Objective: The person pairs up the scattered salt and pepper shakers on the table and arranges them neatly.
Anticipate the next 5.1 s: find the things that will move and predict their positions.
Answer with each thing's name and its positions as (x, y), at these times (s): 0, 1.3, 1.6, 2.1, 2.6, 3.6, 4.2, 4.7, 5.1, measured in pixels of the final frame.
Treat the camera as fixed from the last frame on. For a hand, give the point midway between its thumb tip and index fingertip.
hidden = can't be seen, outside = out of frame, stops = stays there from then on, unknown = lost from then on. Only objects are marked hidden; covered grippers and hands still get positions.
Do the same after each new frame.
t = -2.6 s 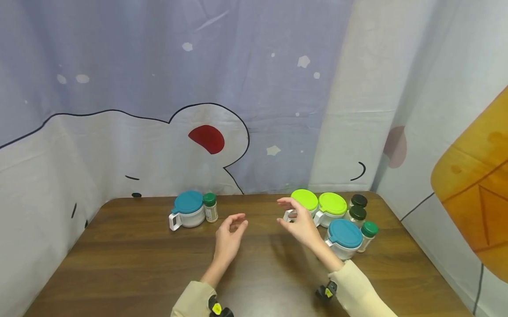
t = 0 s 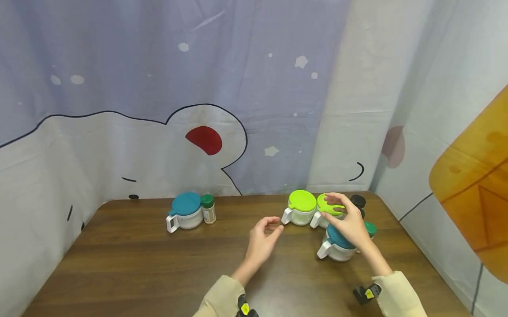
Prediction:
left hand: (278, 221) (293, 222) (296, 221) (301, 224) (305, 227) (321, 235) (325, 239) stops
right hand: (321, 203) (351, 205) (352, 207) (356, 210) (359, 213) (363, 216) (364, 220) (361, 222) (360, 223)

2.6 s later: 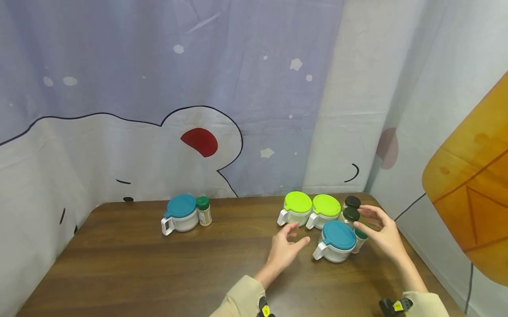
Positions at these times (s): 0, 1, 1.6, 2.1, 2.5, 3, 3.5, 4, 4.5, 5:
left hand: (301, 228) (317, 236) (321, 240) (322, 241) (321, 242) (318, 240) (317, 240) (316, 241) (315, 242) (311, 242)
right hand: (354, 213) (357, 216) (359, 221) (356, 222) (355, 223) (355, 229) stops

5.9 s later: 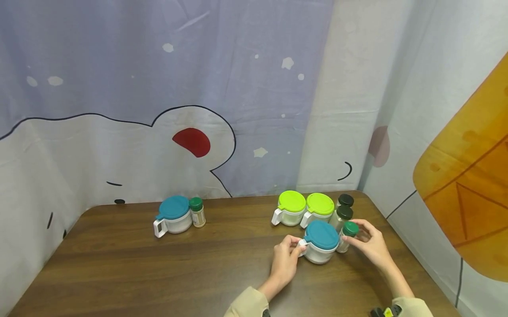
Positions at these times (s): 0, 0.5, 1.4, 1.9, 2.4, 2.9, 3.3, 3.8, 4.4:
white seasoning pot with blue lid: (321, 241) (311, 239) (295, 236) (290, 237) (281, 234) (272, 231) (266, 231) (259, 229) (251, 227)
small shaker with green cap: (347, 237) (340, 237) (325, 236) (316, 234) (308, 233) (301, 231) (294, 229) (287, 228) (277, 227)
left hand: (301, 242) (293, 241) (277, 239) (271, 240) (262, 239) (254, 237) (249, 236) unknown
right hand: (342, 228) (336, 229) (320, 227) (311, 225) (303, 225) (295, 223) (289, 221) (282, 221) (272, 220)

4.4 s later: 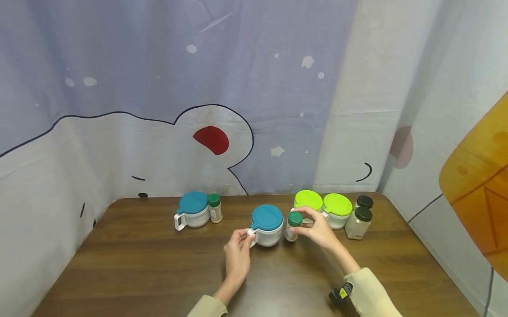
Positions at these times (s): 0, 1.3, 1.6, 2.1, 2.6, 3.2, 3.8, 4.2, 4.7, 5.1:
white seasoning pot with blue lid: (267, 225) (254, 218) (253, 217) (250, 213) (249, 211) (249, 211) (248, 211) (248, 211) stops
small shaker with green cap: (293, 226) (279, 220) (276, 217) (273, 213) (271, 212) (271, 212) (269, 212) (269, 211) (267, 209) (265, 208)
left hand: (250, 231) (239, 224) (238, 223) (236, 218) (234, 217) (235, 218) (234, 217) (233, 215) stops
right hand: (288, 219) (274, 214) (272, 211) (268, 207) (266, 206) (266, 206) (266, 204) (265, 205) (263, 203) (262, 201)

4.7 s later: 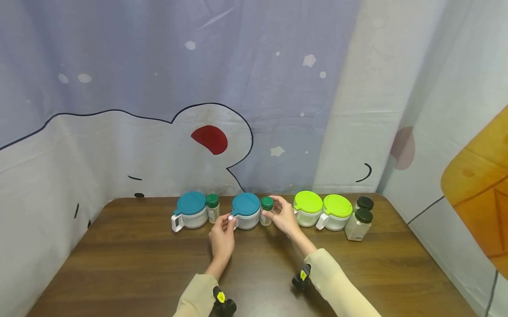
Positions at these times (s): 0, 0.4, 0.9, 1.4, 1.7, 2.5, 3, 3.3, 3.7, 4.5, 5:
left hand: (231, 215) (229, 214) (229, 214) (229, 213) (230, 213) (227, 214) (225, 211) (229, 209) (237, 208) (254, 209) (265, 212)
right hand: (262, 204) (261, 202) (261, 202) (261, 202) (261, 202) (261, 202) (263, 200) (264, 201) (268, 203) (280, 204) (291, 205)

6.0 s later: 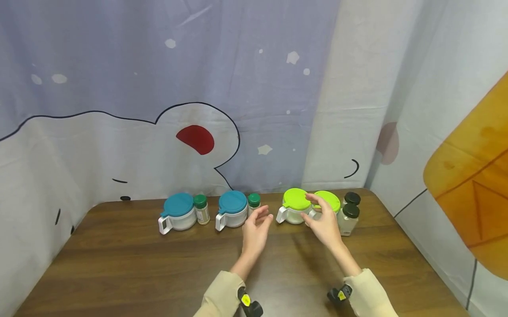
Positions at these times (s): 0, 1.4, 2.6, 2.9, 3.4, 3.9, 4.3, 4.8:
left hand: (267, 210) (276, 206) (282, 208) (282, 209) (282, 211) (282, 213) (279, 214) (277, 212)
right hand: (300, 203) (332, 199) (348, 203) (349, 205) (346, 206) (345, 210) (344, 210) (342, 213)

